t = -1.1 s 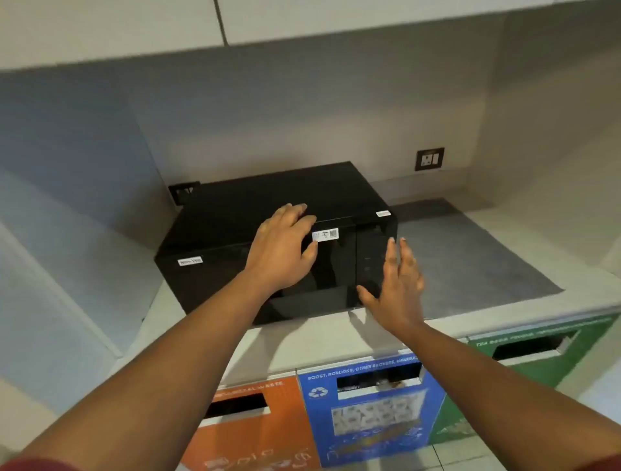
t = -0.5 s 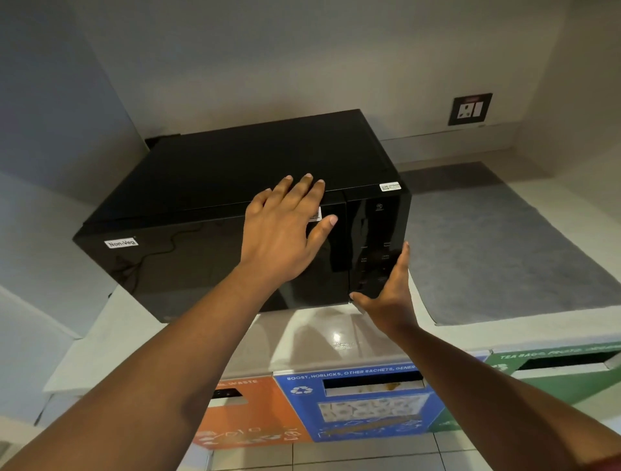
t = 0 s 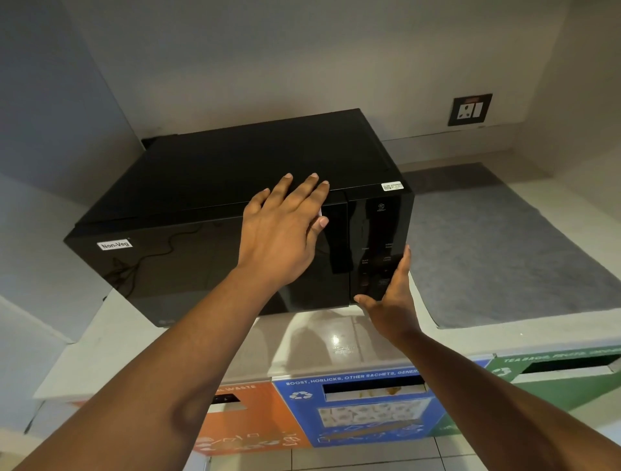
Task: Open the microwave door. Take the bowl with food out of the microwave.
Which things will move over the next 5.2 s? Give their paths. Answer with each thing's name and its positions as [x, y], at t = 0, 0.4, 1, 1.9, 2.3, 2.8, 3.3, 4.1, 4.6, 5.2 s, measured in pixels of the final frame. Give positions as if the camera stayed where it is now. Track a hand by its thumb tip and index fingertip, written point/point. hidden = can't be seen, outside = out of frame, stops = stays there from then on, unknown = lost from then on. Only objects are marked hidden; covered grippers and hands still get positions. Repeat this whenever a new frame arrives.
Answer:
black microwave door: [223, 263] [226, 268] [229, 315] [109, 396] [84, 396] [78, 393] [59, 372] stops
glass bowl with yellow food: hidden hidden hidden [248, 235] [248, 235] [248, 235] [248, 235] [248, 235] [249, 238] [251, 262]
left hand: [319, 216]/[318, 182] [327, 225]/[319, 191] [262, 280]/[242, 240] [9, 394]/[0, 309] outside [30, 381]/[8, 291] [170, 300]/[167, 277] [222, 223]/[229, 222] [229, 224]/[233, 224] [226, 246]/[234, 238]
right hand: [354, 294]/[400, 243] [353, 293]/[397, 245] [352, 302]/[396, 252] [342, 266]/[402, 251] [342, 266]/[403, 253] [341, 270]/[403, 255] [269, 268]/[271, 258] [270, 215]/[263, 222] [263, 216]/[255, 220] [277, 241]/[274, 236]

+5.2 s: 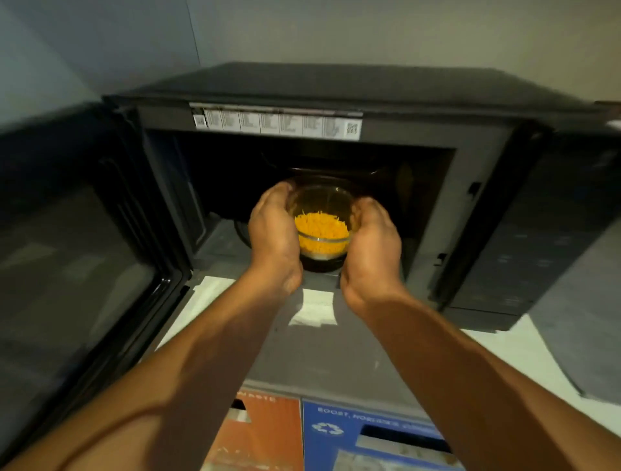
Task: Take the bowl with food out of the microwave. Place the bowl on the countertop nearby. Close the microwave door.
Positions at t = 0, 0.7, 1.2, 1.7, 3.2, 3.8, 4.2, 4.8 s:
black microwave door: [68, 277] [68, 277] hidden hidden [154, 316] [257, 320] [296, 284] [294, 247]
glass bowl with yellow food: [321, 223] outside outside outside outside stops
left hand: [293, 193]/[304, 187] [603, 244]/[598, 217] outside outside outside [125, 157]/[141, 141] [286, 108]/[276, 85] [410, 126]/[420, 87]
right hand: [364, 204]/[355, 200] outside outside outside [583, 154]/[595, 135] [585, 169]/[595, 128] [601, 162]/[595, 132] [543, 137]/[549, 117]

